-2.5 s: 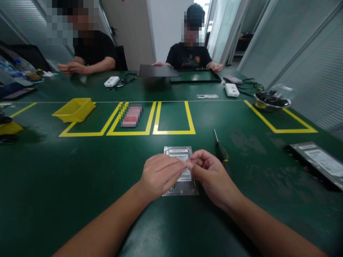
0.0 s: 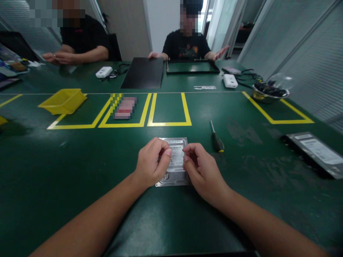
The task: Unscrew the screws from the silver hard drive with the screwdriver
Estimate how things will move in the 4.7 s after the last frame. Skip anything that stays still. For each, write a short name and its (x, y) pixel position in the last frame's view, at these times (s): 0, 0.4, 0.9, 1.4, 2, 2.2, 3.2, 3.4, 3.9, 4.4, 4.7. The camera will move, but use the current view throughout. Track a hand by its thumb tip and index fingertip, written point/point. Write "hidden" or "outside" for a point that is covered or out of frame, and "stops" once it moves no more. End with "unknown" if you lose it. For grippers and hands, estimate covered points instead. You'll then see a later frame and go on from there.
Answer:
left hand: (169, 151)/(168, 154) (169, 150)/(168, 154) (168, 148)/(168, 153) (164, 145)/(165, 147) (156, 178)/(161, 178) (157, 182)/(162, 181) (155, 184)/(161, 183) (156, 185)/(161, 183) (156, 186)/(160, 184) stops
right hand: (185, 159)/(183, 152) (181, 160)/(183, 154) (190, 148)/(190, 156) (172, 190)/(179, 183) (176, 184)/(176, 172) (177, 183)/(176, 171) (177, 184)/(176, 172) (176, 184)/(175, 172) (175, 183)/(174, 172) (183, 167)/(188, 171) (203, 147)/(206, 152)

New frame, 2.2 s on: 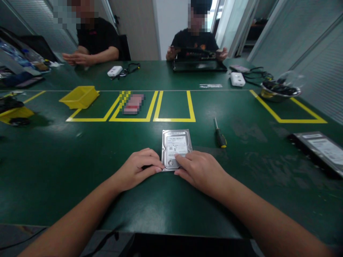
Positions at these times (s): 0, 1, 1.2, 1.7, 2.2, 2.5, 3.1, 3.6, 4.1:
black and yellow screwdriver: (220, 136) (220, 136) (220, 136) (220, 136) (220, 136) (220, 136) (217, 135) (230, 120) (164, 151)
right hand: (178, 171)/(178, 162) (178, 172)/(178, 162) (178, 172)/(177, 162) (177, 171)/(176, 162) (184, 156)/(189, 161) (205, 139)/(207, 145) (215, 142)/(226, 145) (240, 113)/(247, 118) (173, 140)/(179, 141)

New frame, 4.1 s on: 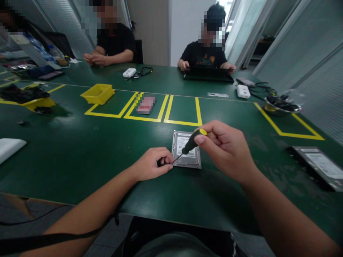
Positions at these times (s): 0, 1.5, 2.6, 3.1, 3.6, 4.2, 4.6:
black and yellow screwdriver: (190, 145) (179, 149) (178, 134) (177, 134) (180, 136) (177, 136) (175, 137)
right hand: (196, 137)/(199, 139) (182, 148)/(186, 143) (183, 146)/(193, 148) (185, 150)/(181, 150) (181, 144)/(192, 146) (180, 144)/(189, 145) (178, 145)/(188, 145)

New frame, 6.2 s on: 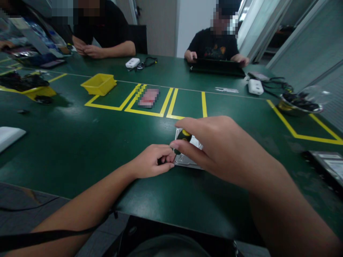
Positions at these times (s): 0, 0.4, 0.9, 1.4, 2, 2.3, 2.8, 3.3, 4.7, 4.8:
black and yellow screwdriver: (181, 141) (181, 141) (180, 145) (179, 151) (178, 144) (178, 145) (176, 147) (181, 149) (170, 147) (170, 147)
right hand: (177, 142)/(182, 137) (178, 138)/(196, 136) (186, 147)/(184, 142) (190, 147)/(179, 151) (176, 149)/(189, 147) (178, 145)/(190, 148) (179, 149)/(176, 143) (182, 152)/(175, 143) (165, 155)/(167, 148) (164, 156)/(166, 148)

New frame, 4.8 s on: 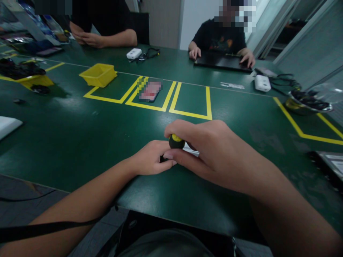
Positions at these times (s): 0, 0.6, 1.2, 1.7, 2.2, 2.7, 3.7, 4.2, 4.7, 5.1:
black and yellow screwdriver: (176, 141) (174, 143) (173, 143) (170, 140) (173, 139) (174, 139) (172, 141) stops
right hand: (170, 151)/(172, 143) (169, 151)/(167, 142) (170, 154)/(166, 142) (165, 144)/(165, 141) (166, 143)/(174, 145) (165, 142)/(175, 144) (161, 153)/(164, 144) (158, 153)/(162, 141) (160, 153)/(162, 139) (161, 151)/(163, 138)

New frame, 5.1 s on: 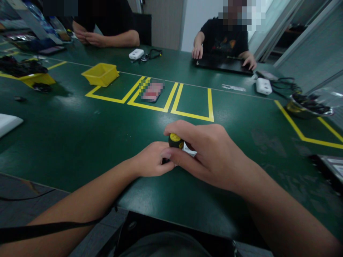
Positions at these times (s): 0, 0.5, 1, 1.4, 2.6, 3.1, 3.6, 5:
black and yellow screwdriver: (176, 141) (176, 141) (176, 141) (171, 145) (183, 135) (222, 127) (230, 162) (238, 172)
right hand: (166, 153)/(168, 139) (166, 154)/(168, 139) (166, 154)/(167, 138) (162, 158)/(161, 141) (169, 147)/(188, 147) (203, 144)/(210, 144) (212, 173)/(210, 168) (229, 150)/(230, 158)

